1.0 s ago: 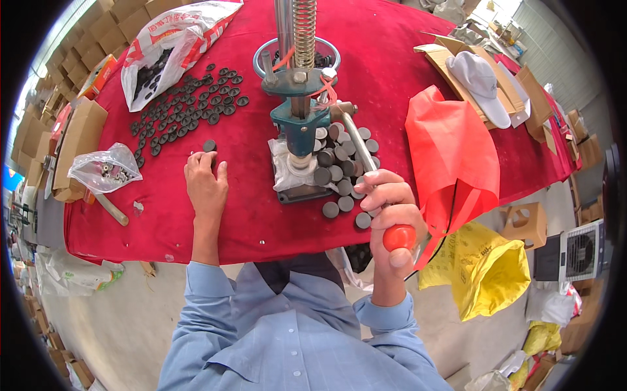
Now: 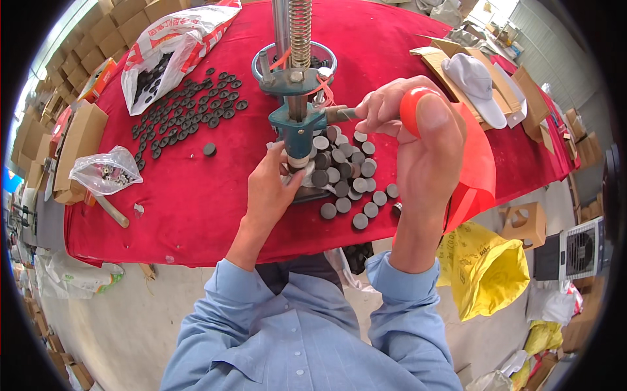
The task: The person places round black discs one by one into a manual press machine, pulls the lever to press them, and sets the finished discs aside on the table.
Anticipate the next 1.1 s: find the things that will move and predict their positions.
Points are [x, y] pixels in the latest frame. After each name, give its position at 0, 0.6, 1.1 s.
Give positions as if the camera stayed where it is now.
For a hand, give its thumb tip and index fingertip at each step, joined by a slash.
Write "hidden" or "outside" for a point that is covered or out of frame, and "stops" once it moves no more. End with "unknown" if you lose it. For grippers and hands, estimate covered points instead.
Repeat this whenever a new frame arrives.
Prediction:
metal press lever with red ball knob: [384, 113] [372, 180] [370, 181]
round black disc: [210, 150] [211, 150] [233, 156]
left hand: [301, 174]/[285, 143] [217, 149]/[211, 137] [235, 161]/[226, 146]
right hand: [419, 103]/[385, 119] [397, 252]/[371, 216] [395, 254]/[371, 220]

